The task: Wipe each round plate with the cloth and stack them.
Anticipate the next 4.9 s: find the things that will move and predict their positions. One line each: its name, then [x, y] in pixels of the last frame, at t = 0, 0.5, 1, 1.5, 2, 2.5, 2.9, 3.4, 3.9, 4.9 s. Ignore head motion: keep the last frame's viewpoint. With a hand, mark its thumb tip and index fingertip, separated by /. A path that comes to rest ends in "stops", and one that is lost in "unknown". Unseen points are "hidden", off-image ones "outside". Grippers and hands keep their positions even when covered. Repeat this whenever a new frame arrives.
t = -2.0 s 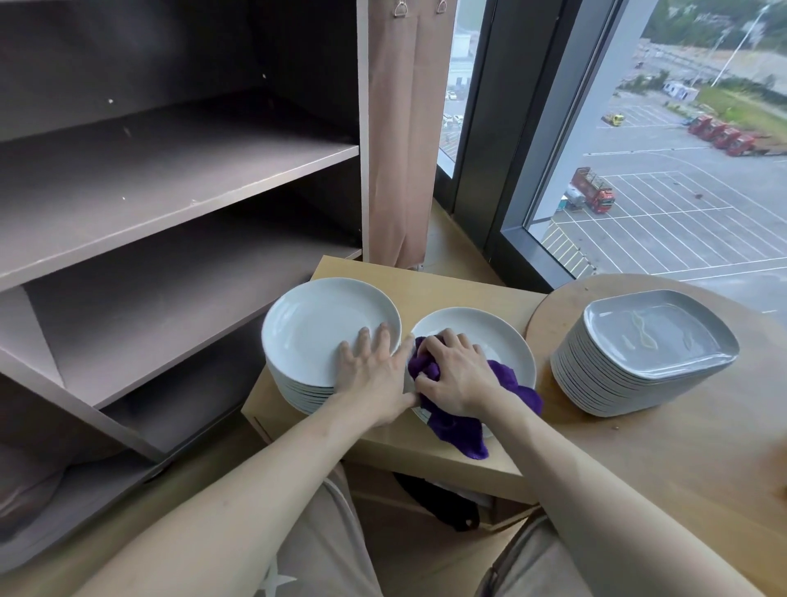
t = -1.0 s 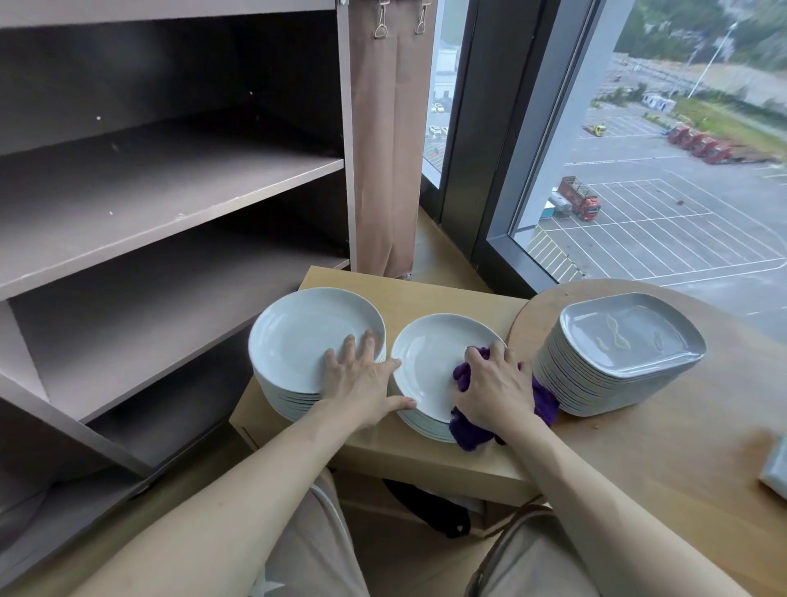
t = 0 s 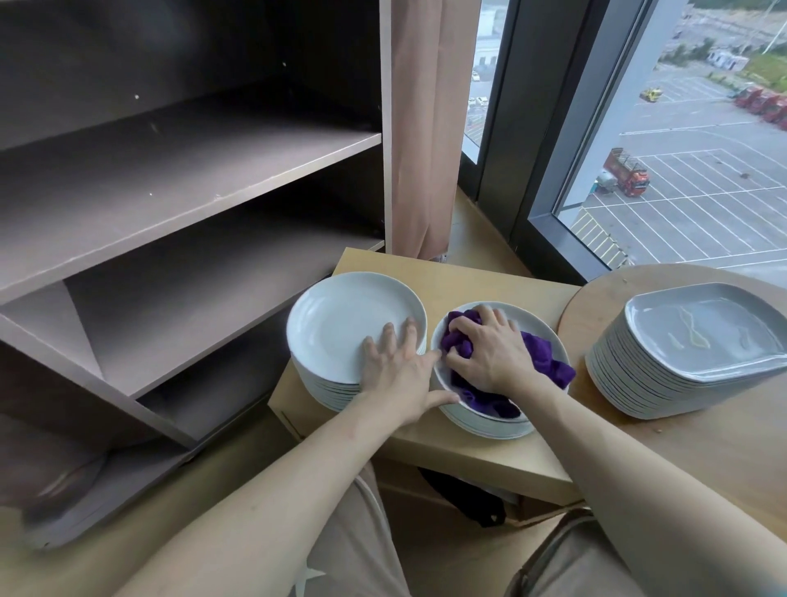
purple cloth: [504, 361] [557, 369] [526, 431] [517, 428] [528, 440] [526, 436] [537, 431] [539, 433] [536, 434] [542, 431]
left hand: [458, 392]/[434, 350] [457, 392]/[432, 349] [457, 393]/[433, 349] [457, 395]/[432, 352] [458, 408]/[437, 348] [475, 416]/[471, 347] [474, 413]/[473, 404] [459, 407]/[465, 407] [470, 407]/[471, 415] [463, 382]/[464, 387]
right hand: [450, 351]/[456, 338] [502, 354]/[520, 341] [479, 399]/[489, 390] [492, 438]/[500, 406] [510, 449]/[519, 413] [512, 442]/[515, 410] [524, 437]/[527, 407] [527, 436]/[530, 408] [522, 439]/[524, 410] [524, 436]/[535, 408]

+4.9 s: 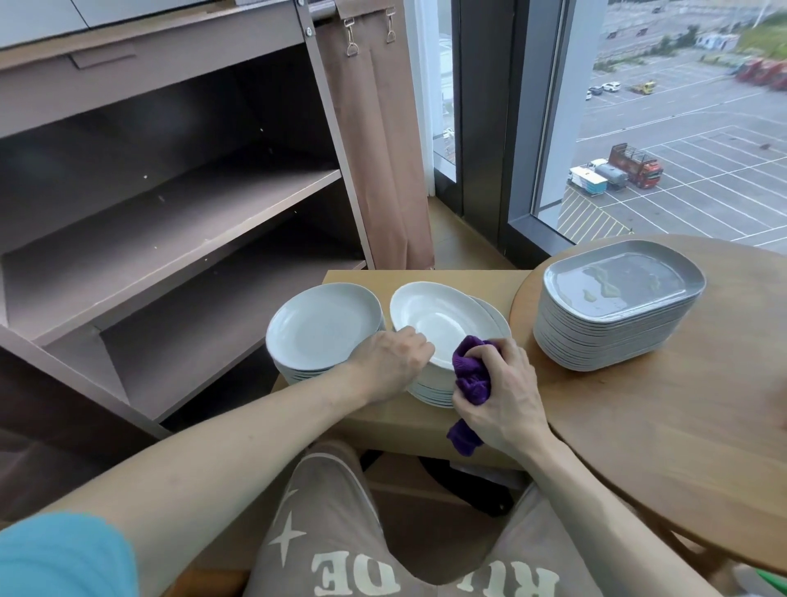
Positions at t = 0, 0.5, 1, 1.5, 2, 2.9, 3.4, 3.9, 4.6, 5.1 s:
purple cloth: [472, 384] [461, 391] [457, 397] [457, 402] [457, 400] [462, 344] [473, 340] [442, 347] [497, 360] [454, 339]
round white plate: [446, 325] [397, 274] [341, 306] [334, 318] [323, 319] stops
left hand: [408, 355]/[410, 360] [351, 296]/[364, 314] [327, 357]/[331, 348] [361, 365]/[361, 328] [367, 369]/[353, 330] [414, 374]/[394, 350] [414, 374]/[393, 348] [414, 374]/[390, 316] [411, 379]/[393, 347] [408, 378]/[394, 348]
right hand: [456, 389]/[466, 366] [445, 399]/[454, 369] [441, 407]/[449, 377] [442, 409]/[449, 382] [443, 409]/[450, 380] [439, 313]/[463, 302] [432, 335]/[454, 310] [402, 345]/[404, 336] [454, 361]/[463, 332] [413, 329]/[425, 312]

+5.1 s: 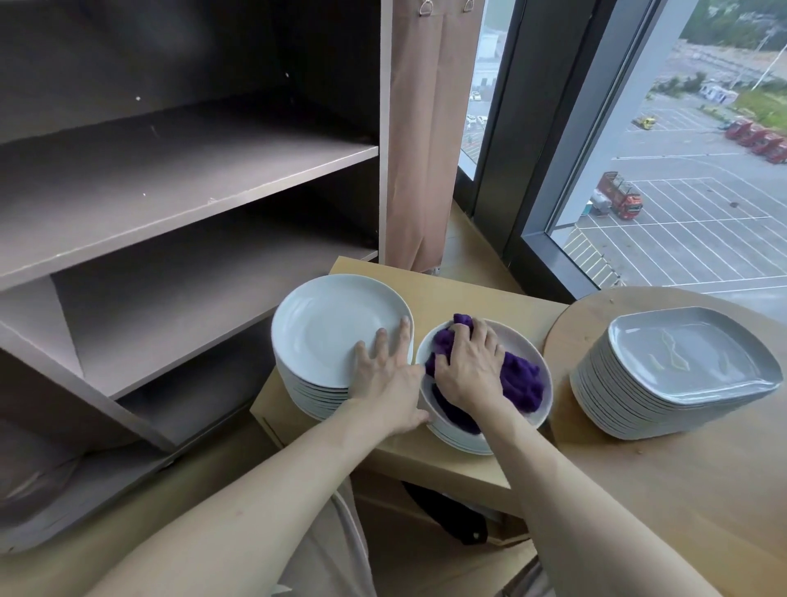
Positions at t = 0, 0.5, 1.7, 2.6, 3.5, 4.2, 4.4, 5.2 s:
purple cloth: [486, 373] [483, 393] [499, 375] [517, 412] [490, 376] [491, 420] [499, 452] [519, 462]
left hand: [431, 412]/[417, 371] [428, 410]/[420, 360] [425, 408]/[413, 370] [407, 396]/[413, 366] [430, 406]/[414, 367] [427, 402]/[410, 369] [435, 411]/[412, 369] [430, 410]/[414, 365]
right hand: [442, 354]/[455, 335] [439, 389]/[432, 371] [453, 352]/[464, 332] [463, 404]/[473, 381] [438, 350]/[454, 340] [424, 410]/[457, 394] [448, 437]/[471, 404] [496, 478]/[510, 434]

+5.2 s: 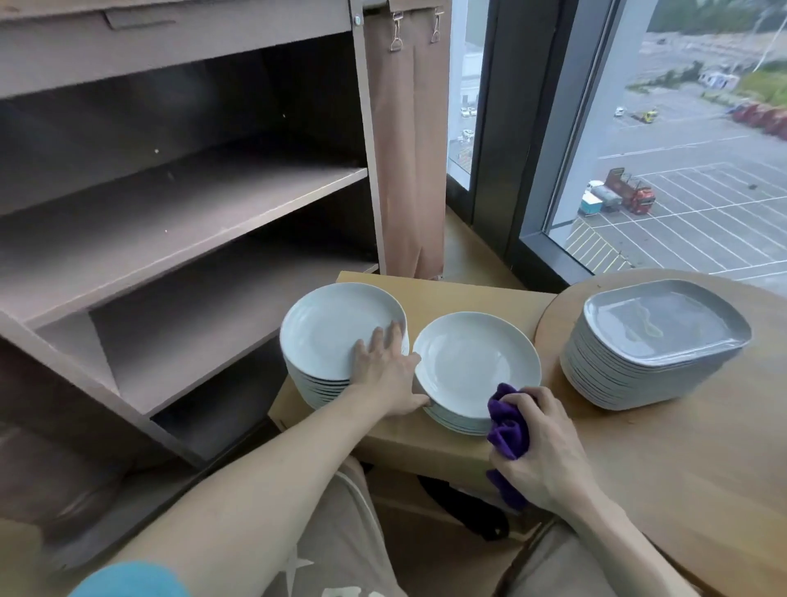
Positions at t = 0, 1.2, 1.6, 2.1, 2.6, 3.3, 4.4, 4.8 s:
purple cloth: [508, 433] [505, 432] [506, 430] [502, 430] [499, 434] [496, 440] [500, 436] [505, 395]
round white plate: [476, 364] [476, 360] [476, 349] [454, 339] [384, 311] [346, 326] stops
left hand: [428, 398]/[411, 359] [422, 387]/[439, 393] [430, 378]/[430, 382] [404, 349]/[404, 368] [352, 360]/[350, 353] [349, 364]/[334, 360] [411, 393]/[407, 351] [454, 407]/[455, 366]
right hand: [487, 449]/[498, 409] [492, 442]/[494, 402] [491, 444]/[493, 400] [482, 446]/[490, 401] [481, 448]/[489, 405] [480, 452]/[485, 413] [481, 447]/[488, 410] [486, 397]/[497, 367]

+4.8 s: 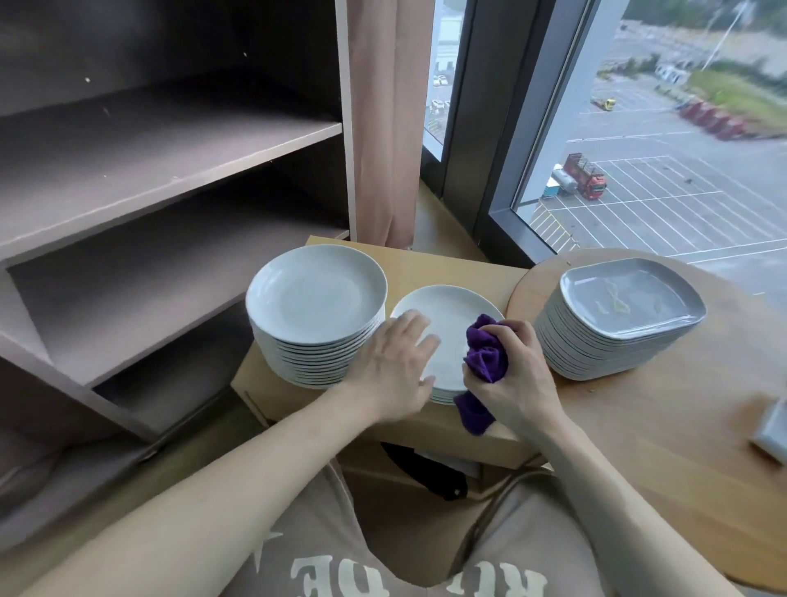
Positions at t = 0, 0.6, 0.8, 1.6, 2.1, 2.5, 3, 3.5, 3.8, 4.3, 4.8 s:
purple cloth: [483, 366] [481, 342] [465, 335] [457, 357] [452, 359] [442, 330] [476, 337] [461, 383] [450, 377] [447, 356] [446, 331]
left hand: [432, 377]/[434, 336] [407, 418]/[420, 363] [413, 416]/[412, 339] [410, 418]/[417, 343] [410, 418]/[409, 340] [404, 416]/[408, 347] [390, 410]/[407, 352] [399, 411]/[409, 352] [406, 414]/[409, 344] [405, 420]/[407, 347] [401, 414]/[407, 354]
right hand: [465, 368]/[476, 338] [441, 332]/[457, 309] [431, 310]/[436, 296] [423, 359]/[423, 334] [416, 366]/[423, 328] [403, 319]/[433, 300] [450, 323]/[469, 304] [437, 369]/[458, 348] [419, 365]/[442, 338] [409, 343]/[435, 320] [415, 320]/[444, 298]

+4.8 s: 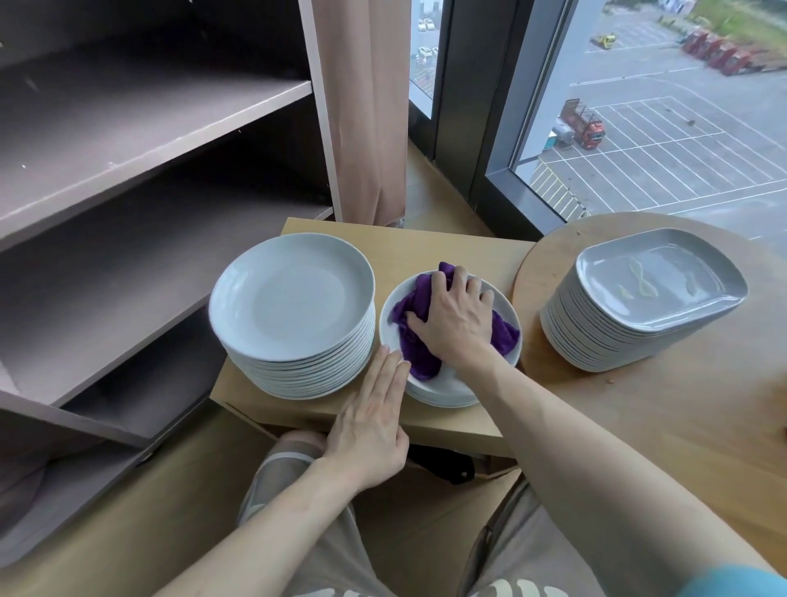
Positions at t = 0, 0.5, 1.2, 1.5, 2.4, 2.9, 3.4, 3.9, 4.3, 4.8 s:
purple cloth: [445, 322] [508, 343] [465, 372] [449, 341] [515, 344] [470, 372] [447, 330] [485, 298] [514, 345] [456, 385]
right hand: [410, 312]/[441, 285] [489, 335]/[494, 303] [419, 363]/[455, 321] [403, 332]/[439, 305] [492, 337]/[498, 301] [425, 363]/[454, 325] [394, 314]/[423, 292] [459, 299]/[471, 262] [487, 340]/[493, 307] [434, 373]/[456, 342]

